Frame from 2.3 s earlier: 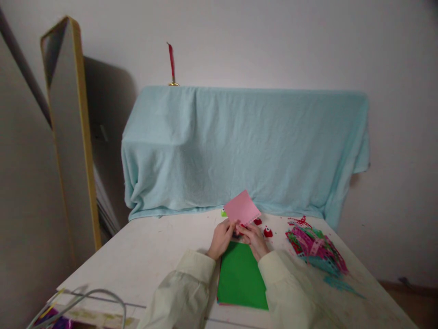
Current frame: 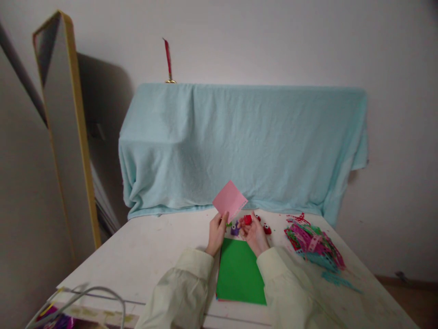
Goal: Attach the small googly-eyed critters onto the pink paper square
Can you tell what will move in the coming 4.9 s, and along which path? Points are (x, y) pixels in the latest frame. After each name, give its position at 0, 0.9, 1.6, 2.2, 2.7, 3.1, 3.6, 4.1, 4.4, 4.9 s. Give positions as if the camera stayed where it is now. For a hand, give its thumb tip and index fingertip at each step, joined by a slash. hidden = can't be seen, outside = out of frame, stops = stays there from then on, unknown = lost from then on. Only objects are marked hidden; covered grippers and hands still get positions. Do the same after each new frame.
red googly-eyed critter punch: (247, 220) (248, 220) (237, 221) (238, 220) (240, 218) (238, 220) (238, 220) (237, 221) stops
right hand: (252, 213)/(245, 219) (254, 212)/(245, 221) (237, 223)/(236, 220) (237, 223)/(237, 219) (239, 221)/(238, 217) (237, 222)/(236, 219) (240, 220)/(237, 218) (236, 223)/(235, 224) (235, 226)/(235, 226) (235, 228)/(234, 227)

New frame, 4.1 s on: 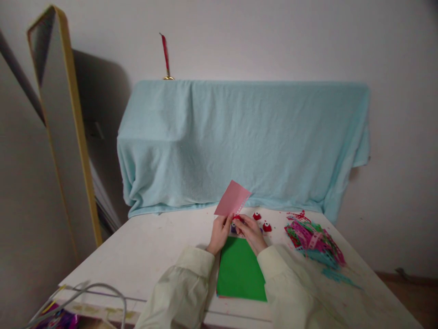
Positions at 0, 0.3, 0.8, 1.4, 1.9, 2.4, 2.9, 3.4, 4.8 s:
pink paper square: (232, 198) (231, 197) (236, 198) (239, 201) (240, 202) (240, 201) (240, 201) (237, 201) (233, 198)

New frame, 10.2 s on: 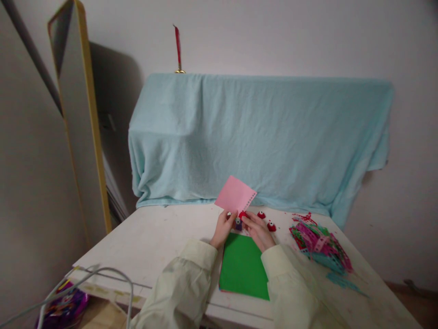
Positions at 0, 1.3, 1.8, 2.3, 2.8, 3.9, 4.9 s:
pink paper square: (235, 195) (239, 197) (240, 198) (242, 198) (244, 200) (241, 198) (241, 197)
red googly-eyed critter punch: (243, 216) (242, 216) (241, 218) (242, 219) (240, 221) (240, 220) (253, 222)
right hand: (244, 219)/(242, 213) (243, 220)/(242, 216) (242, 223)/(241, 220) (241, 223)/(239, 219) (240, 226)/(239, 219) (239, 226)/(239, 223) (244, 220)/(243, 220)

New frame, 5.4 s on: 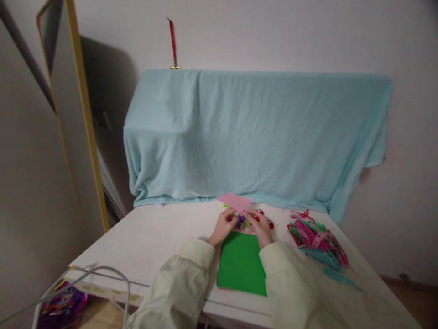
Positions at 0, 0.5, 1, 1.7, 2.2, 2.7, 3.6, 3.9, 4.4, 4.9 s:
pink paper square: (235, 201) (238, 210) stops

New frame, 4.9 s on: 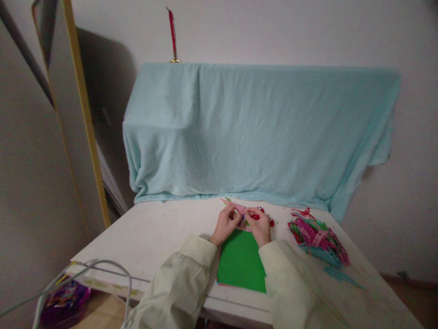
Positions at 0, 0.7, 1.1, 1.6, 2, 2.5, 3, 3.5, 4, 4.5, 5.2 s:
pink paper square: (237, 206) (237, 206) (238, 207) (238, 207) (238, 207) (238, 207) (237, 207) (237, 205) (235, 198) (235, 199) (246, 205)
red googly-eyed critter punch: (255, 217) (257, 217) (257, 217) (257, 217) (257, 217) (257, 217) (256, 218) (255, 217) (250, 226) (251, 226) (260, 221)
left hand: (241, 213)/(240, 216) (242, 212)/(242, 211) (242, 213)/(242, 213) (241, 212)/(240, 214) (241, 213)/(241, 215) (241, 213)/(241, 213) (242, 214)/(241, 212) (231, 203)/(239, 211) (235, 205)/(239, 215) (236, 206)/(238, 216) (243, 215)/(242, 228)
right hand: (245, 212)/(245, 211) (247, 210)/(246, 210) (247, 211)/(246, 210) (247, 211)/(246, 210) (247, 211)/(246, 210) (246, 212)/(246, 211) (246, 212)/(245, 211) (245, 212)/(244, 212) (244, 214)/(242, 219) (247, 213)/(243, 215) (257, 209)/(256, 211)

